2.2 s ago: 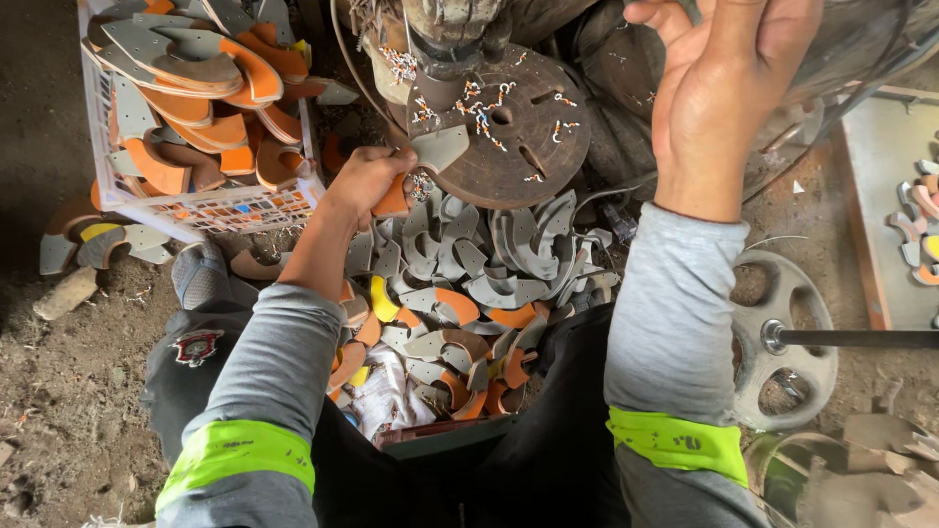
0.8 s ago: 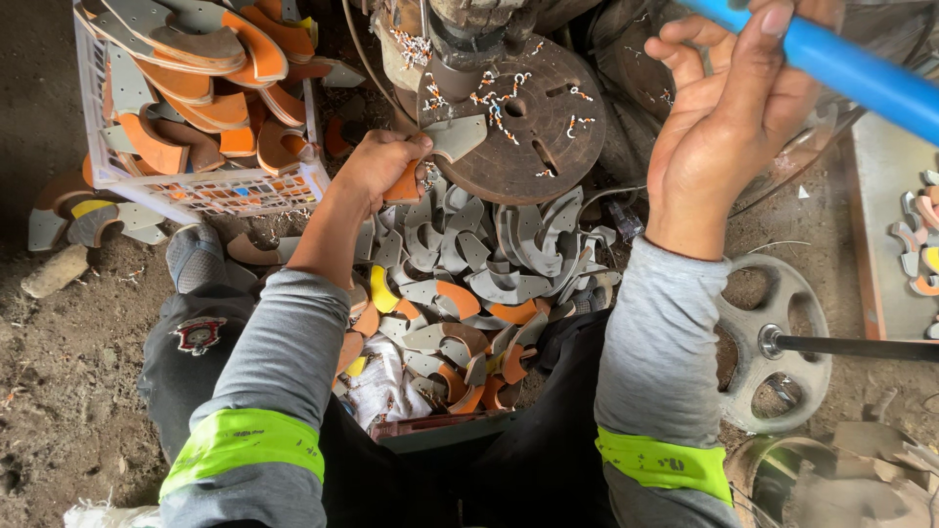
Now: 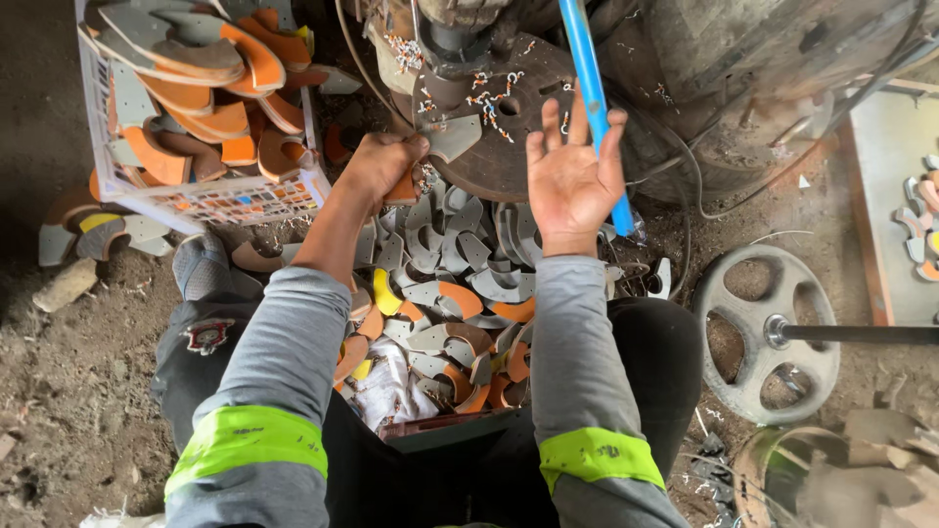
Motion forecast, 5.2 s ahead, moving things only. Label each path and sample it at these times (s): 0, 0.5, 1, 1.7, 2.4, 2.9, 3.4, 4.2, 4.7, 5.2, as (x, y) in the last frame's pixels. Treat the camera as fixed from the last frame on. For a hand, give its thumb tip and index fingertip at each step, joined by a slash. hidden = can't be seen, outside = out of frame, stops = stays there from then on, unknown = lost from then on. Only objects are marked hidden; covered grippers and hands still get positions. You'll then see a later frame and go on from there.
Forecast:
grey and orange curved piece: (431, 147) (415, 133) (414, 131) (416, 128) (415, 126) (399, 245) (176, 193) (91, 157) stops
blue drill press lever handle: (594, 106) hidden hidden (761, 88) (709, 110) (801, 29) (744, 41) hidden hidden (849, 101)
left hand: (422, 142)/(421, 153) (411, 133)/(415, 141) (409, 127)/(413, 133) (412, 126)/(417, 136) (409, 122)/(412, 131) (378, 246)/(390, 238) (156, 207)/(161, 205) (205, 205)/(211, 216) (357, 354)/(351, 338) (388, 290)/(415, 285)

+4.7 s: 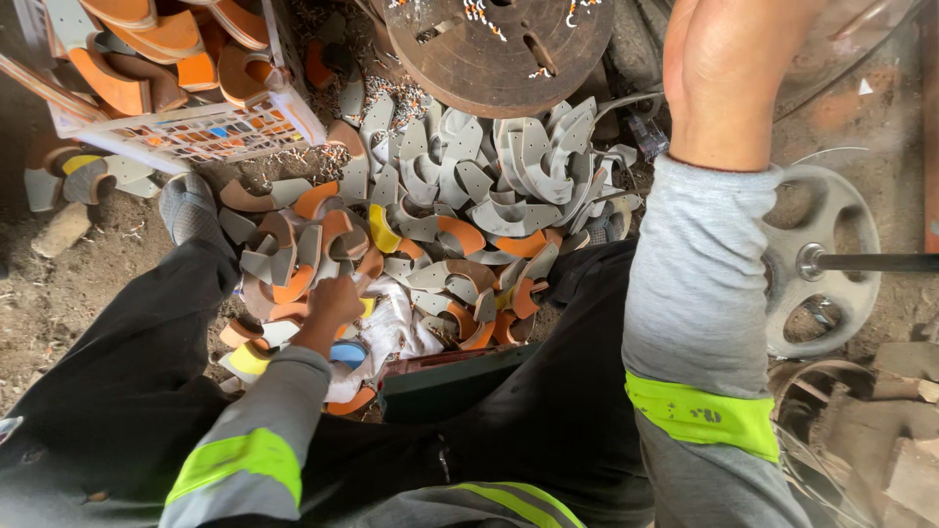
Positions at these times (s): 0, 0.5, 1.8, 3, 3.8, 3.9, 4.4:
grey and orange curved piece: hidden (407, 226) (371, 74) (378, 75) stops
left hand: (364, 297)/(358, 281) (376, 238)/(407, 232) (369, 70)/(367, 100) (375, 69)/(372, 98) (376, 70)/(373, 98) stops

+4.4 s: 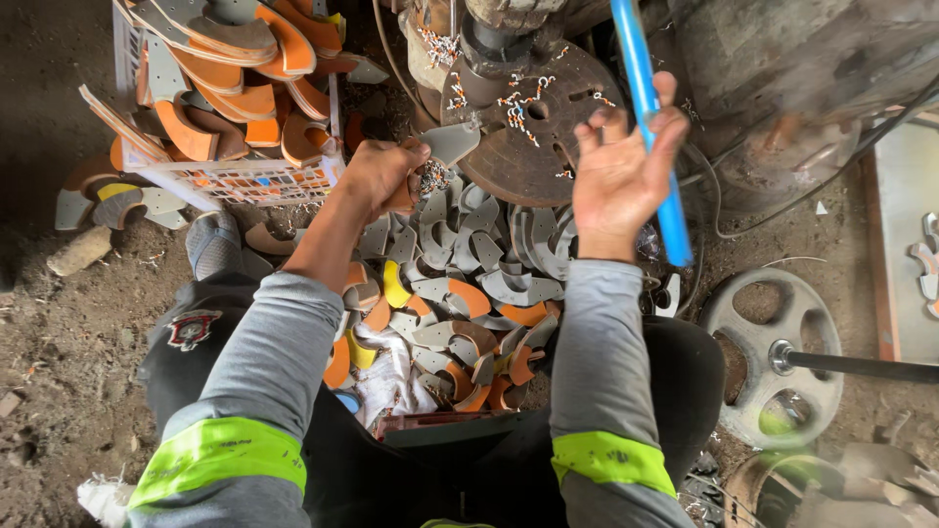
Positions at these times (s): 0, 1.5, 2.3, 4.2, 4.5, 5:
grey and orange curved piece: (428, 151) (450, 142) (452, 141) (448, 128) stops
blue drill press lever handle: (648, 120) (914, 16) (909, 12) hidden hidden (908, 31)
left hand: (430, 148)/(421, 168) (447, 139)/(448, 153) (450, 138)/(449, 153) (445, 124)/(447, 135) stops
right hand: (688, 127)/(661, 124) outside outside unknown

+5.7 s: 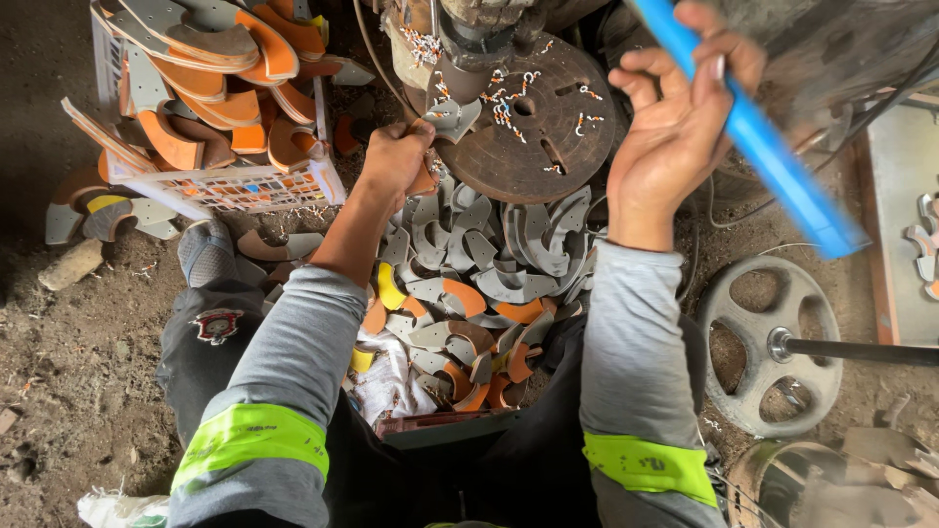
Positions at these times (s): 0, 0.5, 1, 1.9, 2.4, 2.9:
grey and orange curved piece: (434, 131) (435, 131) (418, 197) (204, 54) (276, 109) (318, 280)
blue drill press lever handle: (745, 125) (608, 104) (675, 79) (860, 12) hidden hidden
left hand: (431, 125)/(434, 136) (427, 119)/(427, 131) (404, 190)/(408, 195) (188, 133)/(212, 113) (257, 172)/(266, 130) (313, 244)/(322, 250)
right hand: (711, 70)/(696, 53) (641, 104)/(632, 86) outside (790, 4)/outside (765, 8)/outside (763, 13)/(769, 2)

